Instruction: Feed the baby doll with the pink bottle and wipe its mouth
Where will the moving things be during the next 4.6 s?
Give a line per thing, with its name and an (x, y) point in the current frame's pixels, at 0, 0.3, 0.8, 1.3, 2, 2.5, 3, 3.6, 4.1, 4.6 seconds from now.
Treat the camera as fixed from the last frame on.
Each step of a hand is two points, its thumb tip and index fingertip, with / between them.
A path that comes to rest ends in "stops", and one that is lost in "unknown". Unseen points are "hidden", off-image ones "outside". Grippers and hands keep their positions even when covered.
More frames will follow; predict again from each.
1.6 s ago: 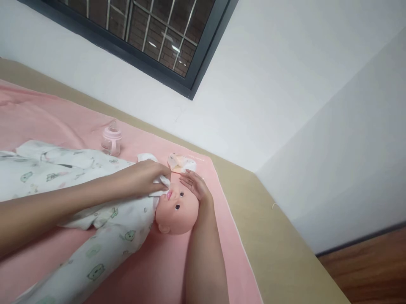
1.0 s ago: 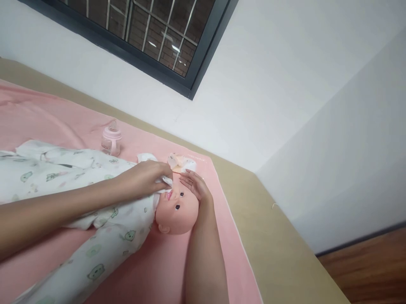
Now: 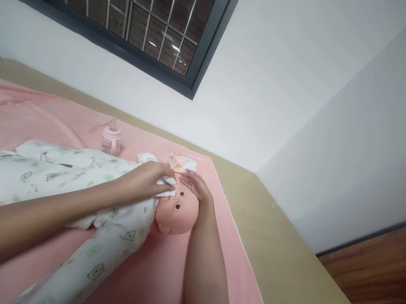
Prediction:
white folded tissue: (167, 187) (165, 176) (162, 164) (185, 154) (182, 159) (182, 159) (182, 159) (182, 159) hidden hidden
pink baby bottle: (112, 139) (112, 139) (112, 139) (112, 139) (112, 139) (110, 137) (121, 135) (140, 132) (149, 153) (152, 154)
clear bottle cap: hidden hidden hidden hidden hidden (200, 177) (203, 178) (204, 151) (180, 150) (178, 152)
left hand: (173, 188)/(172, 189) (172, 175)/(172, 177) (167, 159)/(167, 162) (134, 115)/(131, 120) (110, 108)/(104, 108) (111, 141)/(114, 127) unknown
right hand: (189, 173)/(187, 171) (194, 168)/(188, 168) (178, 164)/(169, 167) (189, 160)/(189, 158) (197, 166)/(194, 163) (198, 182)/(203, 172) (198, 180)/(206, 171) (197, 155)/(209, 144) (165, 161)/(186, 136) (148, 164)/(183, 134)

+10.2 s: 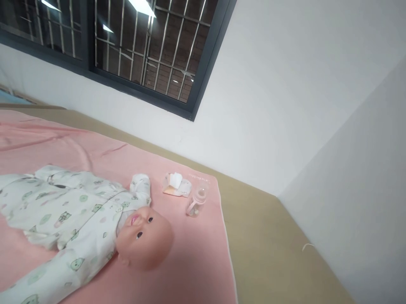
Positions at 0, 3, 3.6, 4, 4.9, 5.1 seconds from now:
pink baby bottle: (196, 203) (196, 203) (196, 203) (197, 201) (185, 185) (158, 172)
clear bottle cap: (202, 193) (202, 193) (202, 193) (204, 194) (193, 173) (161, 162)

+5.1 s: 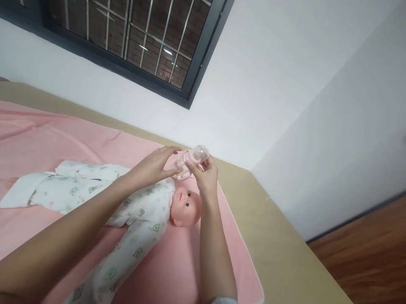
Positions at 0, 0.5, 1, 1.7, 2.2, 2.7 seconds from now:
pink baby bottle: (188, 160) (174, 158) (134, 148) (131, 156) (131, 158) hidden
clear bottle cap: (200, 154) (199, 154) (201, 186) stops
left hand: (182, 170)/(183, 153) (165, 168)/(178, 146) (136, 155)/(134, 137) (129, 164)/(130, 149) (132, 164)/(128, 149) (169, 157)/(167, 150)
right hand: (188, 162)/(196, 152) (192, 159)/(199, 151) (201, 181)/(206, 180) (199, 183)/(208, 183) (201, 183)/(208, 183) (206, 181)/(210, 182)

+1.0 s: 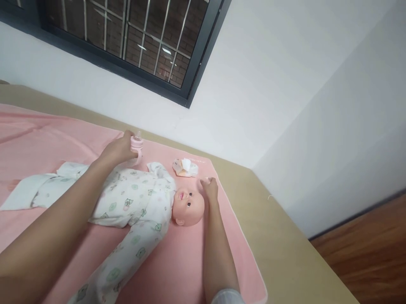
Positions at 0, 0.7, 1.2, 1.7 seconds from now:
pink baby bottle: (135, 148) (132, 156) (132, 158) hidden
left hand: (137, 155)/(134, 137) (131, 164)/(131, 150) (133, 164)/(129, 149) (170, 157)/(168, 150)

